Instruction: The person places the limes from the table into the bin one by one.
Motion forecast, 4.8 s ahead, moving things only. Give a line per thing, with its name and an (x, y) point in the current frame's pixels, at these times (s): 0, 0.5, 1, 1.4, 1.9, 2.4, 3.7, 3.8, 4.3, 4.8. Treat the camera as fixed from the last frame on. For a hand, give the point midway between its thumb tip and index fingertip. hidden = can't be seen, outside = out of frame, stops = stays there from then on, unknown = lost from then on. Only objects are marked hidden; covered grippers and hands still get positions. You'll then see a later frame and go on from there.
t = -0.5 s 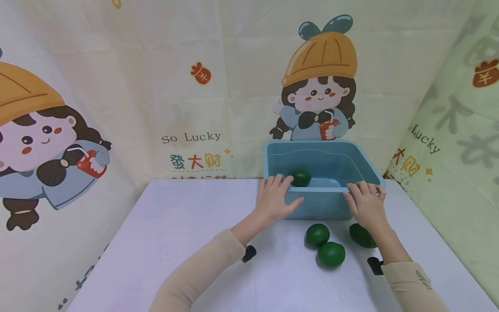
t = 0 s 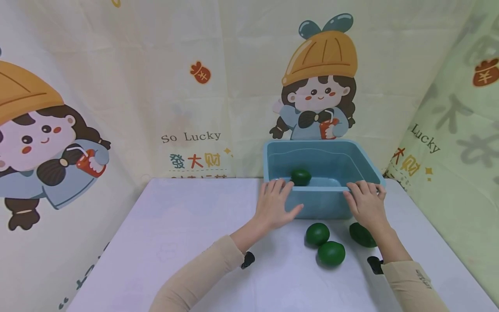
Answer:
left hand: (298, 196) (299, 202) (304, 217) (307, 223) (311, 227) (314, 231) (316, 235) stops

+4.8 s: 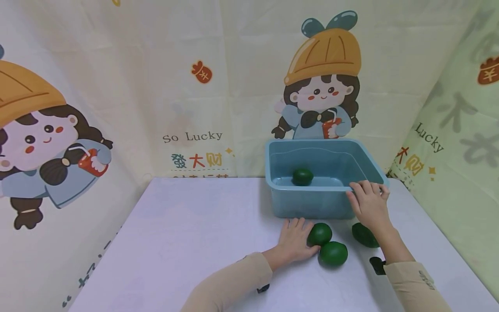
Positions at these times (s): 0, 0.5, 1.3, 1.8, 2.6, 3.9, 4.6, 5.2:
green lime: (320, 234) (321, 235) (322, 235) (322, 235) (319, 234) (313, 223) (310, 222) (307, 222)
left hand: (317, 239) (318, 239) (320, 240) (320, 240) (319, 239) (311, 227) (308, 226) (305, 227)

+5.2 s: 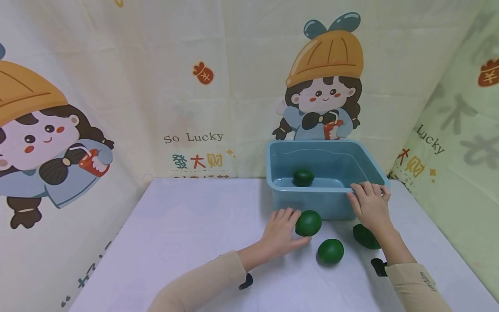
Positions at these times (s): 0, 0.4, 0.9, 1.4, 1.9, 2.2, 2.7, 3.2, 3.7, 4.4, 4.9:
green lime: (309, 223) (305, 219) (303, 217) (301, 216) (298, 212) (297, 208) (296, 202) (296, 196) (297, 189) (298, 179) (298, 175)
left hand: (306, 228) (303, 224) (301, 222) (299, 221) (296, 216) (294, 212) (294, 206) (294, 200) (296, 193) (296, 182) (297, 178)

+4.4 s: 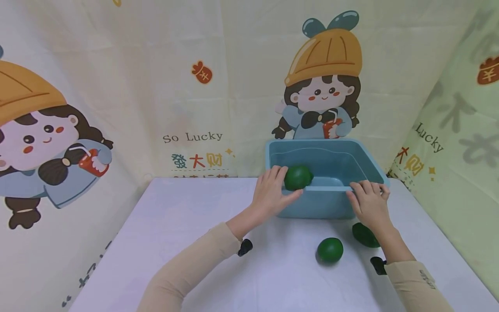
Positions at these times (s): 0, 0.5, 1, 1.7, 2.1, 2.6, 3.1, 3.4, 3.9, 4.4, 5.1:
green lime: (297, 178) (297, 174) (296, 170) (299, 170) (302, 170) (304, 170) (304, 167) (304, 167) (306, 169) hidden hidden
left hand: (295, 181) (296, 177) (294, 173) (298, 173) (300, 172) (303, 172) stops

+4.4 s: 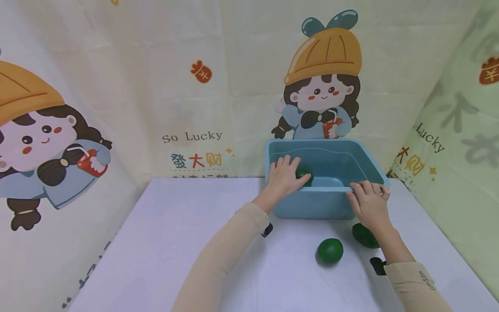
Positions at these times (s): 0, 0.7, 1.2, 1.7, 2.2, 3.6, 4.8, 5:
left hand: (306, 167) (305, 168) (304, 170) (307, 175) (308, 178) (309, 204) (314, 225) (316, 229)

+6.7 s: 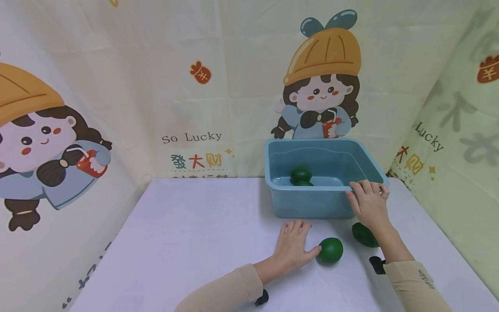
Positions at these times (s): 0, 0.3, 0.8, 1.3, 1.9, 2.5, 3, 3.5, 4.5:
left hand: (317, 239) (320, 242) (324, 246) (328, 253) (329, 258) stops

